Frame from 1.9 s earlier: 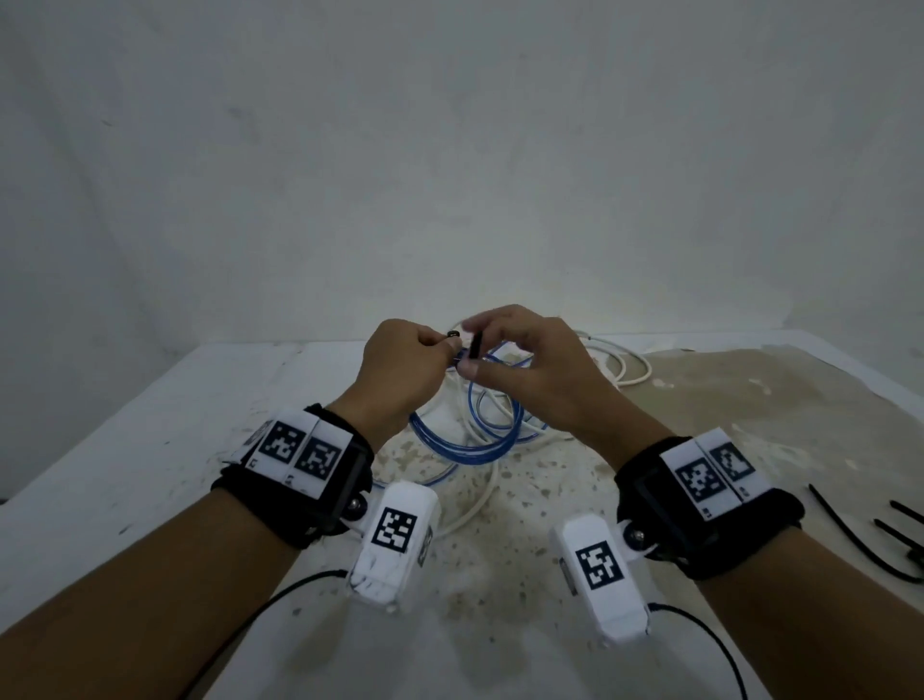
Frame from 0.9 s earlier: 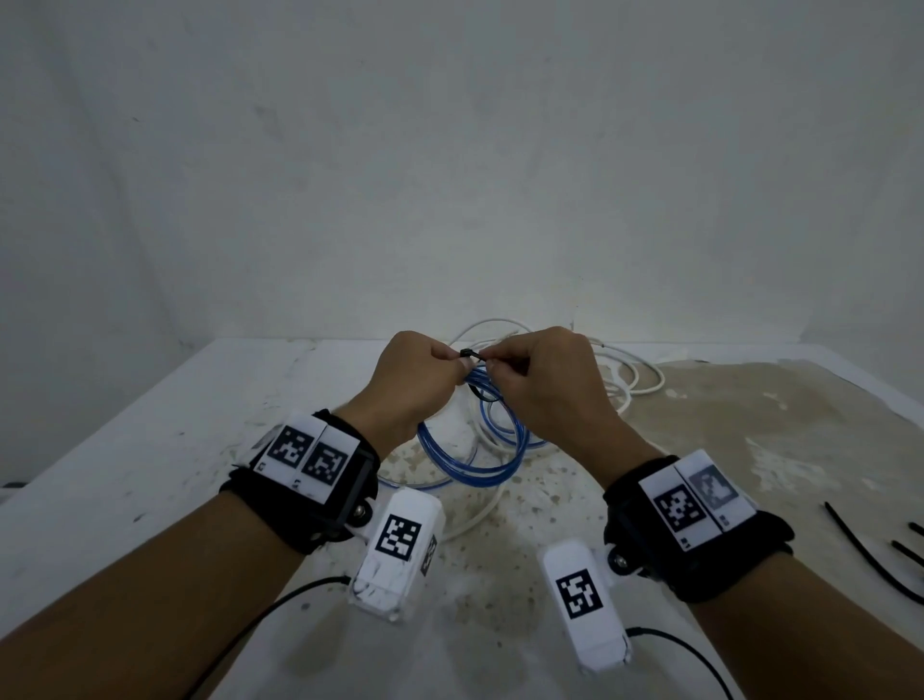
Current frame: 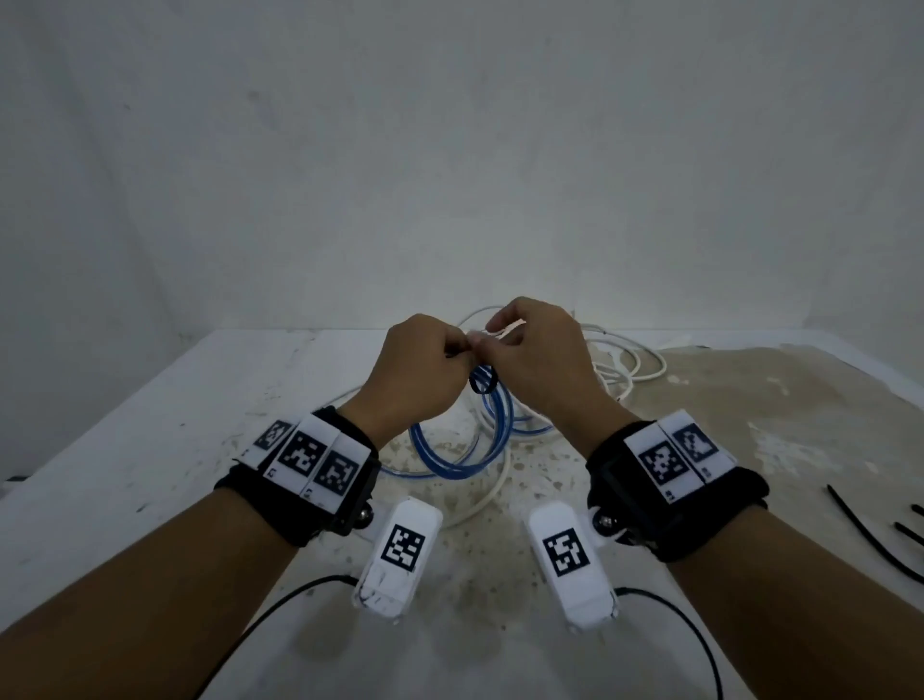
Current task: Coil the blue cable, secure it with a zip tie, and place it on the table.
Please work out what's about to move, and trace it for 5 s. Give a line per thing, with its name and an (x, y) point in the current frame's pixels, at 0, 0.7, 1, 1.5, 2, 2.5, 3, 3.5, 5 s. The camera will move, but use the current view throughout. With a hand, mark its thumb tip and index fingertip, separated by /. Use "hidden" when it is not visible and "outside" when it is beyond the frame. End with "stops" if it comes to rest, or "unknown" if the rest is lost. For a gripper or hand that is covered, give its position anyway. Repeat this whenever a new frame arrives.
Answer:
blue cable: (462, 429) (481, 439) (487, 438) (490, 419) (492, 419) (495, 427) (490, 429) (499, 421) (359, 400)
black zip tie: (482, 374) (492, 340) (498, 336) (497, 314) (504, 310) (507, 313) (504, 308) (508, 288) (358, 333)
left hand: (478, 346)/(482, 361) (477, 358)/(488, 379) (475, 359)/(481, 361) (468, 346)/(472, 357) (479, 331)/(473, 352) (488, 345)/(494, 352) (495, 352)/(497, 357) (504, 330)/(505, 339) (348, 310)/(358, 332)
right hand: (472, 332)/(490, 341) (485, 307)/(494, 345) (491, 304)/(497, 340) (477, 340)/(488, 348) (490, 321)/(494, 341) (493, 323)/(505, 351) (494, 314)/(502, 342) (499, 298)/(501, 330) (355, 307)/(355, 342)

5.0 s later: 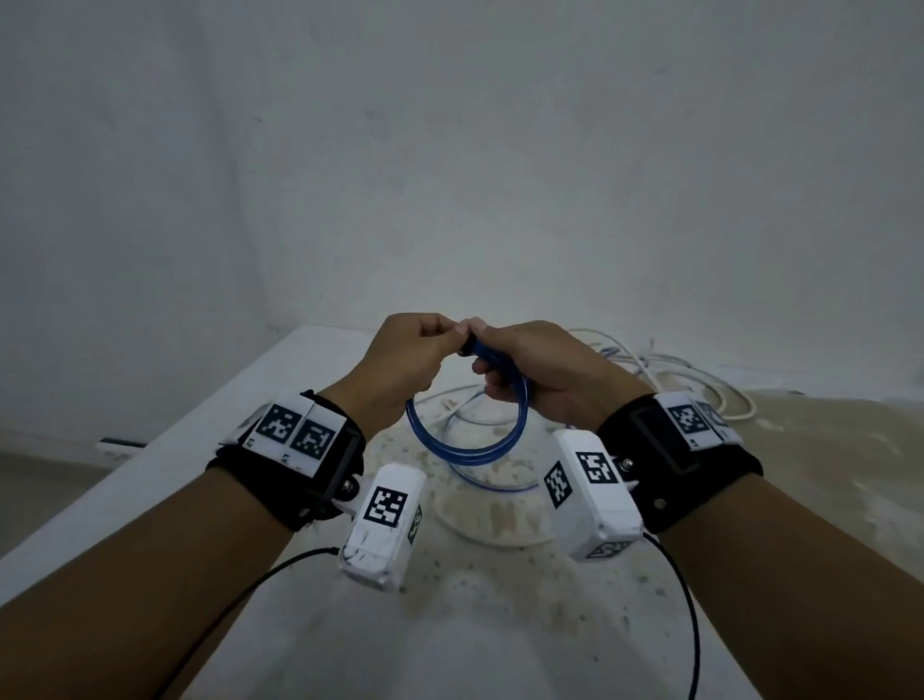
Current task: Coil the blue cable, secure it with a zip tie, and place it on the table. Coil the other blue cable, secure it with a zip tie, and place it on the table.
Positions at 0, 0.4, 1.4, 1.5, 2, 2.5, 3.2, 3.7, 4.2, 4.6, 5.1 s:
blue cable: (468, 410) (382, 351) (321, 324) (324, 325) (321, 334) (319, 333) (326, 336) stops
black zip tie: (469, 345) (401, 304) hidden hidden hidden hidden (377, 336) stops
blue cable: hidden (556, 360) (556, 360) (556, 360) (556, 360) (556, 360) (556, 360) (658, 383) (640, 380) (581, 291) (583, 303)
left hand: (464, 323)/(470, 345) (337, 306)/(362, 333) (320, 385)/(309, 399) (323, 387)/(311, 399) (308, 396)/(309, 401) (307, 396)/(305, 400) (445, 387)/(435, 389) (582, 403)/(582, 398) (559, 353)/(557, 351) (493, 224)/(492, 250) (504, 299)/(514, 305)
right hand: (473, 321)/(464, 353) (404, 288)/(392, 310) (345, 313)/(352, 318) (340, 320)/(350, 322) (331, 321)/(351, 340) (313, 345)/(347, 341) (549, 319)/(561, 329) (644, 419)/(677, 422) (651, 427)/(664, 421) (662, 440)/(675, 448) (607, 297)/(595, 307)

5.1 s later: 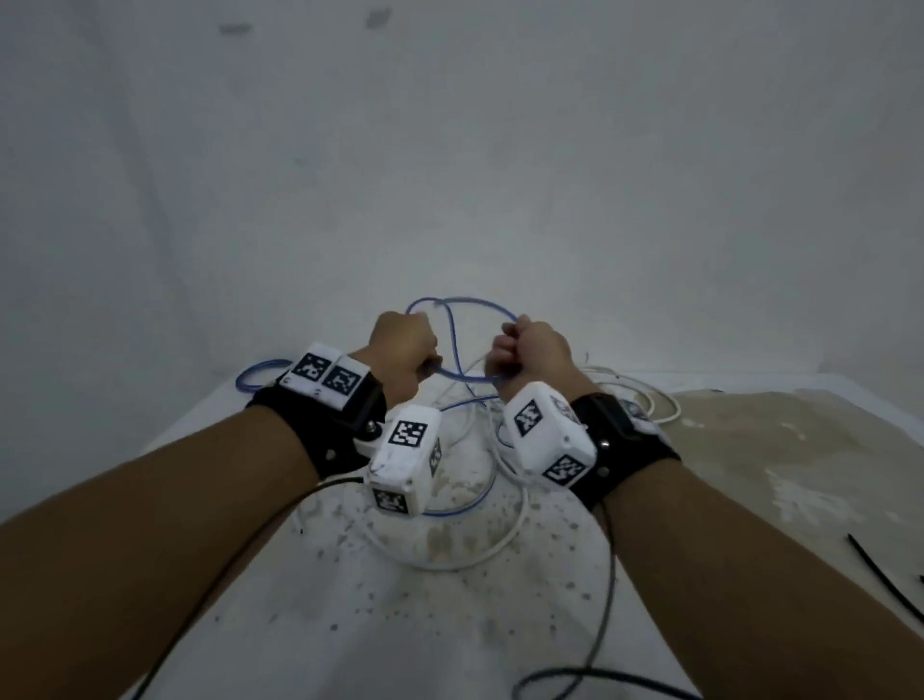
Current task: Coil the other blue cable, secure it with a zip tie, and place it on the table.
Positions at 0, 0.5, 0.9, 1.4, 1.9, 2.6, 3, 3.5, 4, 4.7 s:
blue cable: (462, 332) (504, 401) (482, 389) (462, 354) (441, 382) (441, 395) (437, 391) (431, 412) (431, 410) (423, 409)
left hand: (423, 328)/(430, 333) (389, 333)/(392, 333) (434, 247)/(448, 262) (377, 227)/(384, 243) (395, 252)/(398, 266) (429, 404)/(435, 455) (395, 391)/(402, 405) (406, 368)/(429, 363) (437, 344)/(443, 370) (425, 339)/(428, 361)
right hand: (520, 319)/(507, 329) (625, 365)/(632, 403) (594, 356)/(586, 378) (583, 388)/(595, 406) (587, 374)/(601, 396) (516, 309)/(497, 319) (508, 364)/(482, 376) (445, 361)/(428, 376) (437, 360)/(422, 386) (427, 355)/(446, 382)

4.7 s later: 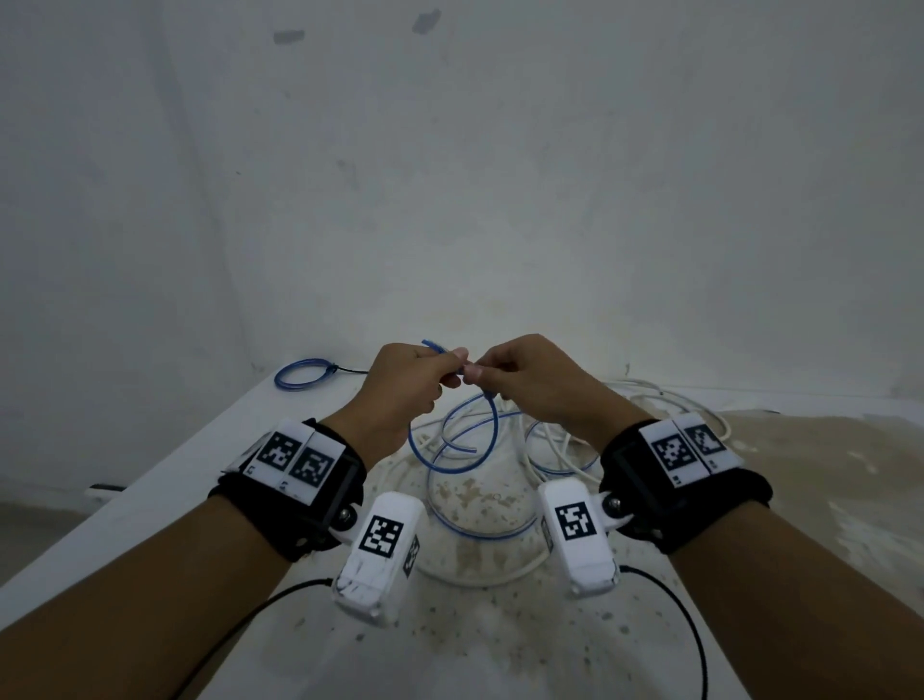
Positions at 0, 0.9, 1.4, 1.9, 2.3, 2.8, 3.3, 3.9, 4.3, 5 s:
blue cable: (458, 419) (475, 404) (469, 410) (471, 415) (504, 335) (521, 305) (558, 337) (512, 342) (496, 347) (487, 360)
left hand: (462, 347)/(465, 371) (453, 352)/(468, 358) (471, 334)/(473, 356) (471, 345)/(469, 364) (428, 340)/(444, 380) (531, 358)/(577, 399) (528, 372)/(541, 383) (480, 335)/(490, 365) (470, 329)/(483, 342) (467, 312)/(486, 318)
right hand: (464, 364)/(483, 393) (487, 347)/(485, 345) (474, 357)/(483, 366) (476, 357)/(480, 385) (528, 300)/(522, 319) (567, 264)/(551, 283) (614, 295)/(592, 307) (557, 335)/(547, 346) (535, 344)/(527, 360) (532, 347)/(528, 363)

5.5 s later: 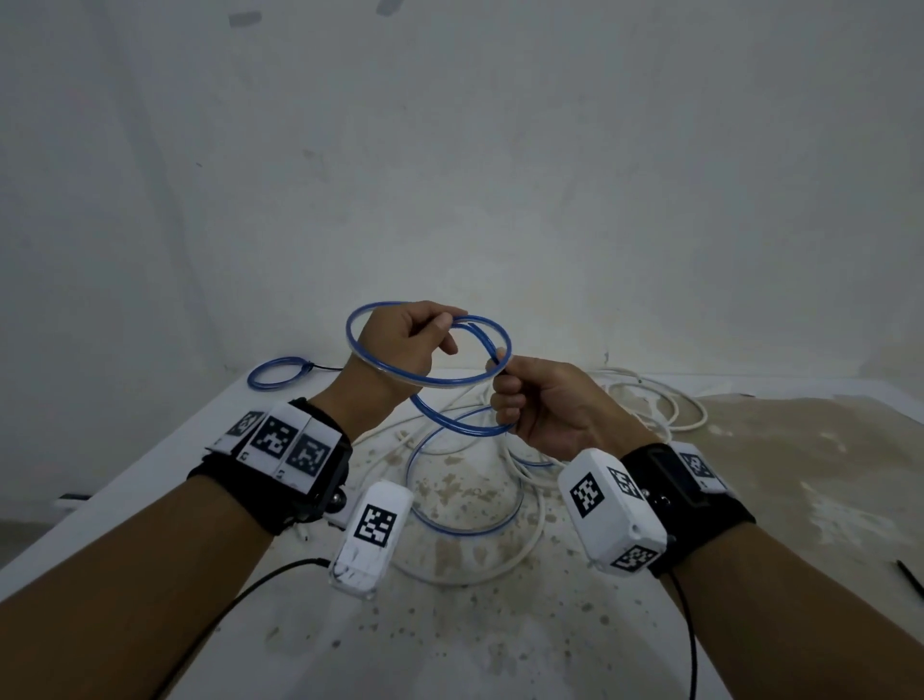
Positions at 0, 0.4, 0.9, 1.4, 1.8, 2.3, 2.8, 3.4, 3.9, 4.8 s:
blue cable: (450, 368) (451, 374) (459, 379) (459, 377) (457, 381) (459, 381) (467, 387) (452, 390) (453, 381) (471, 400)
left hand: (440, 313)/(460, 314) (446, 317)/(454, 332) (460, 338)/(467, 348) (455, 331)/(461, 344) (455, 335)/(465, 346) (452, 334)/(464, 350) (465, 346)/(474, 347) (462, 324)/(462, 348) (429, 293)/(439, 308) (471, 300)/(475, 323)
right hand: (495, 358)/(493, 367) (497, 363)/(490, 377) (513, 358)/(502, 377) (511, 357)/(513, 365) (510, 358)/(504, 362) (510, 358)/(502, 362) (504, 370)/(510, 370) (490, 367)/(473, 356) (500, 392)/(485, 382) (497, 323)/(498, 352)

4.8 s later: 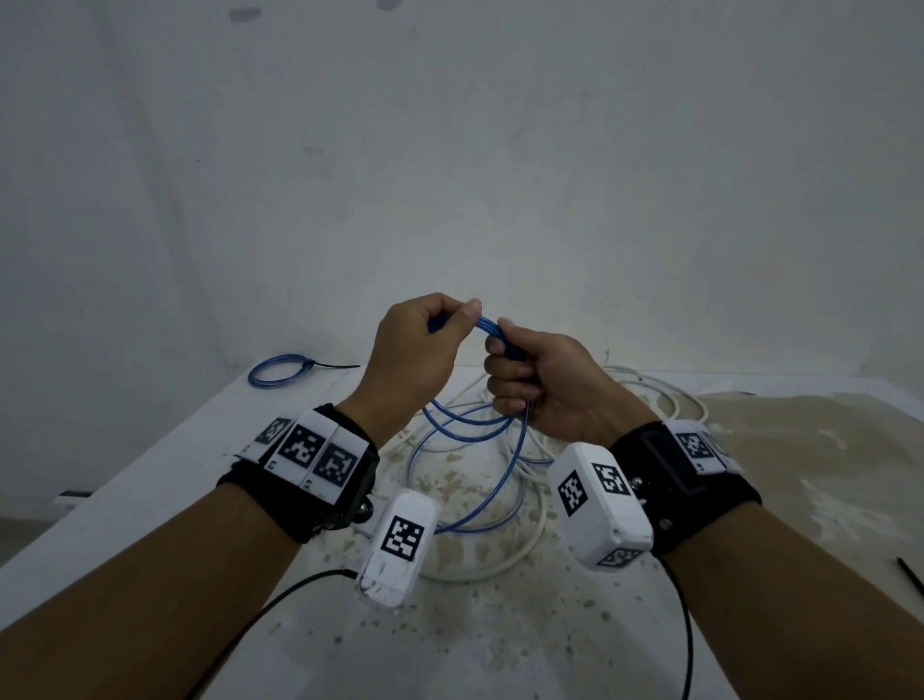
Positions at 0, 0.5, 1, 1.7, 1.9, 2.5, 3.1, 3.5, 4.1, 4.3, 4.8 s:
blue cable: (474, 397) (478, 358) (476, 363) (479, 363) (479, 371) (475, 373) (511, 321) (490, 339) (464, 365) (452, 372) (448, 388)
left hand: (474, 297)/(477, 320) (428, 315)/(457, 327) (435, 327)/(461, 327) (450, 305)/(462, 301) (437, 308)/(467, 318) (430, 305)/(454, 308) (453, 338)/(472, 359) (446, 329)/(466, 343) (430, 307)/(454, 313) (434, 307)/(450, 319) (460, 323)/(467, 331)
right hand: (499, 321)/(501, 349) (524, 309)/(495, 334) (520, 312)/(512, 337) (531, 307)/(501, 305) (526, 315)/(497, 306) (503, 320)/(487, 343) (569, 296)/(553, 320) (538, 315)/(528, 342) (494, 331)/(504, 358) (483, 336)/(495, 361) (476, 352)/(487, 371)

